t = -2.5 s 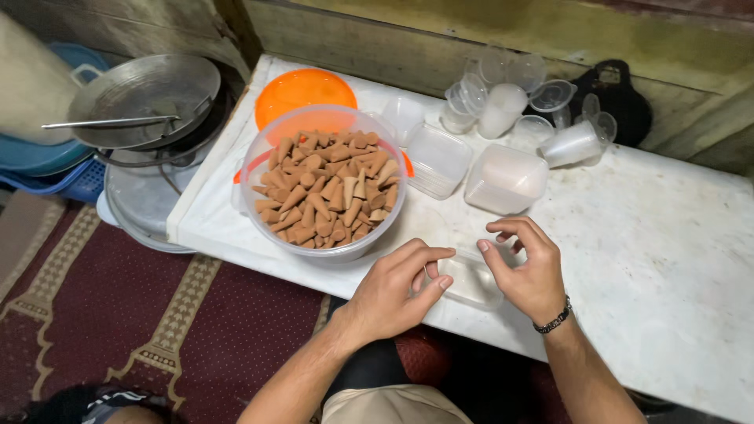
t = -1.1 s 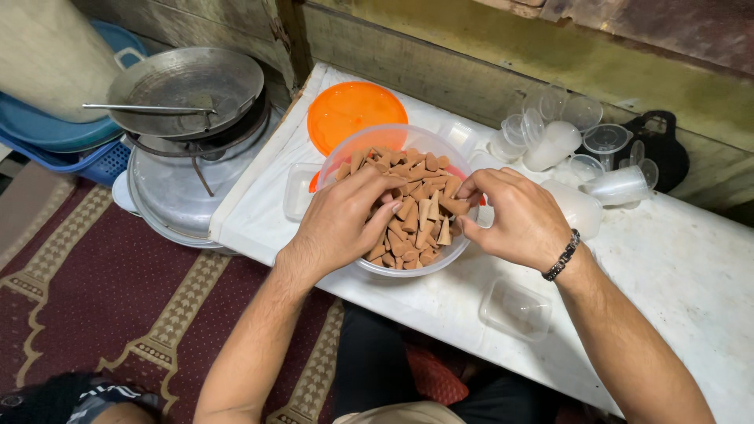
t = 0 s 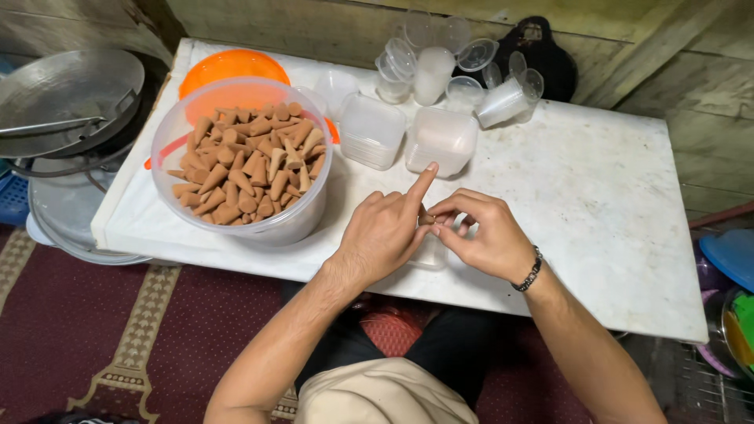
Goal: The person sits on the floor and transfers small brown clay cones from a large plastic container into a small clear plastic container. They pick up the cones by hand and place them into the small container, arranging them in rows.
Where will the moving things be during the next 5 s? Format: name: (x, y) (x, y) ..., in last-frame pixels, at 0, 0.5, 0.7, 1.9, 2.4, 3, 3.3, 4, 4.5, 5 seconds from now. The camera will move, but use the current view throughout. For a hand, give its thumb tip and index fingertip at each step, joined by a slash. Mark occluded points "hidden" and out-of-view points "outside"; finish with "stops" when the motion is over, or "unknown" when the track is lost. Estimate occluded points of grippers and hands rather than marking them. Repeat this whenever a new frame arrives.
small brown clay cone: (426, 219) (413, 234) (403, 231) (397, 234) stops
small brown clay cone: hidden hidden hidden hidden hidden hidden hidden hidden (313, 169) (423, 228)
left hand: (423, 224)/(432, 166) (397, 276)/(398, 191) (395, 272)/(396, 198) (386, 275)/(385, 200) (257, 199)/(258, 168) (155, 154)/(178, 134) (144, 141)/(174, 123) (200, 163)/(196, 141) (297, 182)/(284, 150) (388, 219)/(388, 205)
right hand: (437, 229)/(429, 215) (425, 235)/(423, 229) (415, 236)/(413, 230) (411, 236)/(411, 219) (331, 182)/(323, 171) (251, 152)/(247, 141) (244, 138)/(237, 136) (248, 141)/(239, 125) (328, 174)/(321, 155) (432, 232)/(431, 224)

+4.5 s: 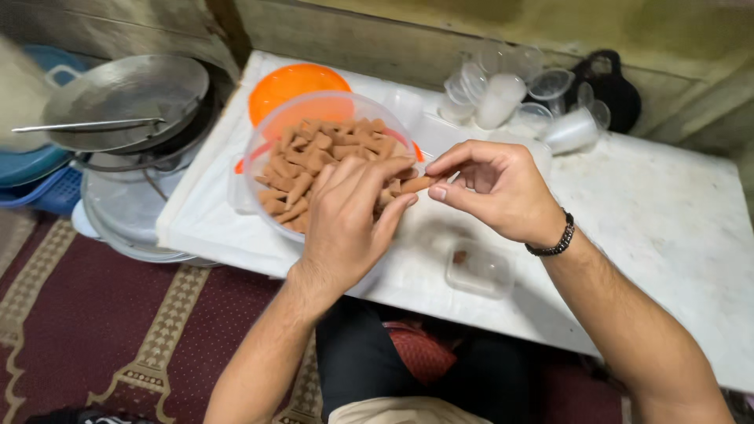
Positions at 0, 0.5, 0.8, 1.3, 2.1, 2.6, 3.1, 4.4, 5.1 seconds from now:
small brown clay cone: (418, 184) (496, 253) (474, 261) stops
small brown clay cone: hidden hidden hidden hidden hidden hidden (431, 186) (482, 262) (482, 262)
left hand: (413, 196)/(410, 163) (464, 240)/(462, 226) (459, 246)/(462, 240) (459, 247)/(460, 236) (307, 174)/(307, 155) (292, 159)/(290, 151) (427, 195)/(429, 186) (461, 243)/(470, 240) (461, 244)/(469, 240)
right hand: (435, 190)/(430, 171) (509, 257)/(507, 249) (480, 262)/(482, 261) (478, 261)/(478, 259) (416, 198)/(408, 185) (365, 183)/(357, 169) (433, 203)/(441, 188) (489, 265)/(488, 263) (488, 264)/(486, 261)

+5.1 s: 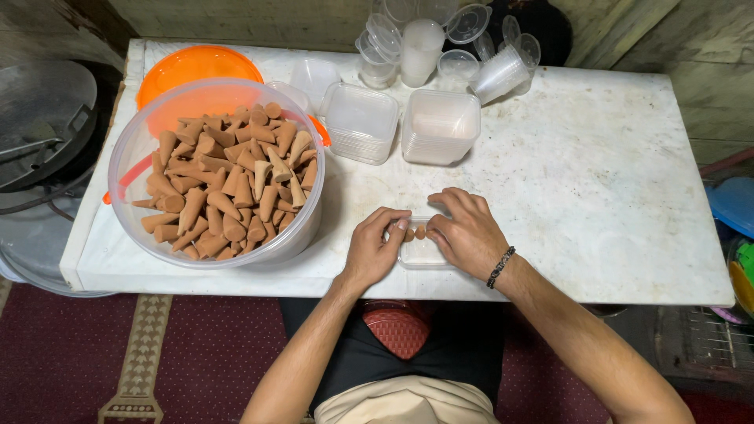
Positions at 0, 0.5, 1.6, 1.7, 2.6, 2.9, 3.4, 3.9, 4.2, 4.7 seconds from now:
small brown clay cone: hidden hidden hidden hidden (260, 195) (362, 206) (453, 234) (442, 235) stops
left hand: (403, 222)/(410, 215) (402, 221)/(409, 213) (187, 194)/(185, 184) (201, 187)/(199, 179) (255, 209)/(236, 201) (359, 218)/(353, 208) (401, 224)/(401, 206) (401, 225)/(404, 216) stops
right hand: (436, 236)/(433, 233) (443, 237)/(437, 230) (260, 157)/(253, 147) (271, 149)/(260, 142) (283, 198)/(264, 183) (379, 205)/(367, 203) (463, 238)/(462, 233) (447, 238)/(447, 234) stops

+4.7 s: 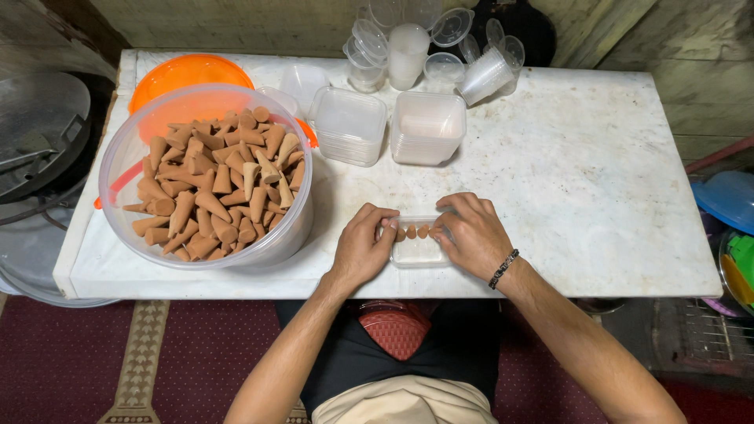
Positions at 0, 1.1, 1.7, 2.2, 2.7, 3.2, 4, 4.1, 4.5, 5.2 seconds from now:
left hand: (392, 223)/(396, 215) (399, 236)/(400, 214) (401, 237)/(403, 213) (400, 237)/(402, 213) (401, 239)/(402, 213) (402, 238)/(400, 213) (393, 235)/(402, 216) stops

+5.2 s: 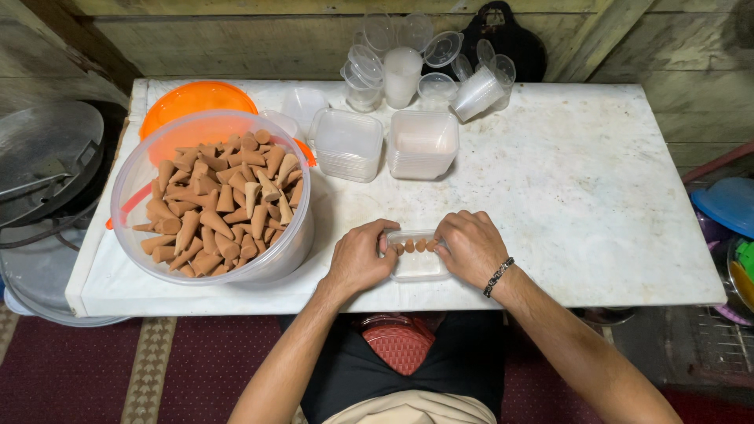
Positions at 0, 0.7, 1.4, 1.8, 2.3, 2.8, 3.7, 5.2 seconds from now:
small brown clay cone: hidden hidden hidden hidden hidden hidden (427, 232) (393, 259)
left hand: (389, 249)/(398, 229) (390, 250)/(397, 230) (376, 262)/(377, 228) (210, 236)/(202, 203) (232, 154)/(235, 154) (246, 151)/(247, 146) (419, 239)/(419, 234) (382, 245)/(387, 241)
right hand: (442, 248)/(442, 243) (442, 248)/(443, 242) (402, 225)/(397, 216) (286, 161)/(273, 152) (254, 144)/(249, 113) (257, 146)/(252, 114) (439, 237)/(439, 224) (398, 264)/(398, 259)

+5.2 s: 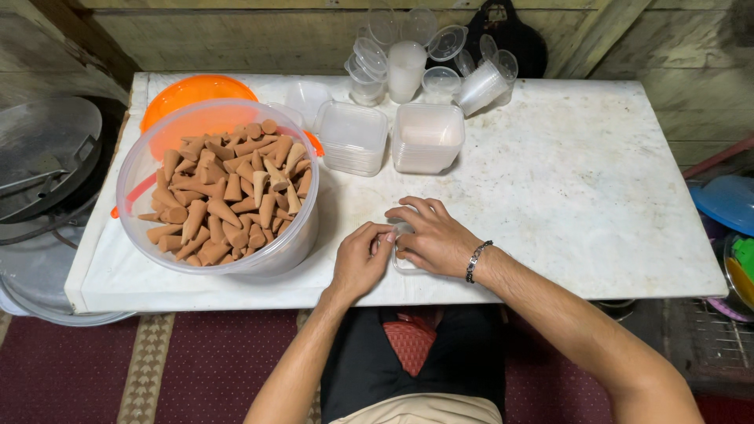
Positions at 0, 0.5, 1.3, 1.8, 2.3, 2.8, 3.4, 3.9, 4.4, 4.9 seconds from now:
small brown clay cone: hidden hidden hidden hidden (158, 156) (400, 210) (437, 233) (421, 254) (415, 253) (413, 252)
left hand: (390, 236)/(395, 232) (386, 232)/(392, 226) (187, 180)/(193, 155) (170, 161)/(167, 144) (178, 160)/(159, 129) (395, 224)/(393, 204) (433, 241)/(430, 224) (390, 227)/(396, 214) (393, 231)/(400, 221) (393, 231)/(400, 222)
right hand: (406, 256)/(405, 250) (421, 252)/(413, 243) (275, 128)/(252, 117) (269, 139)/(238, 126) (280, 146)/(261, 126) (431, 212)/(426, 194) (454, 233)/(447, 224) (430, 253)/(427, 251) (422, 252)/(418, 249) (417, 251)/(416, 251)

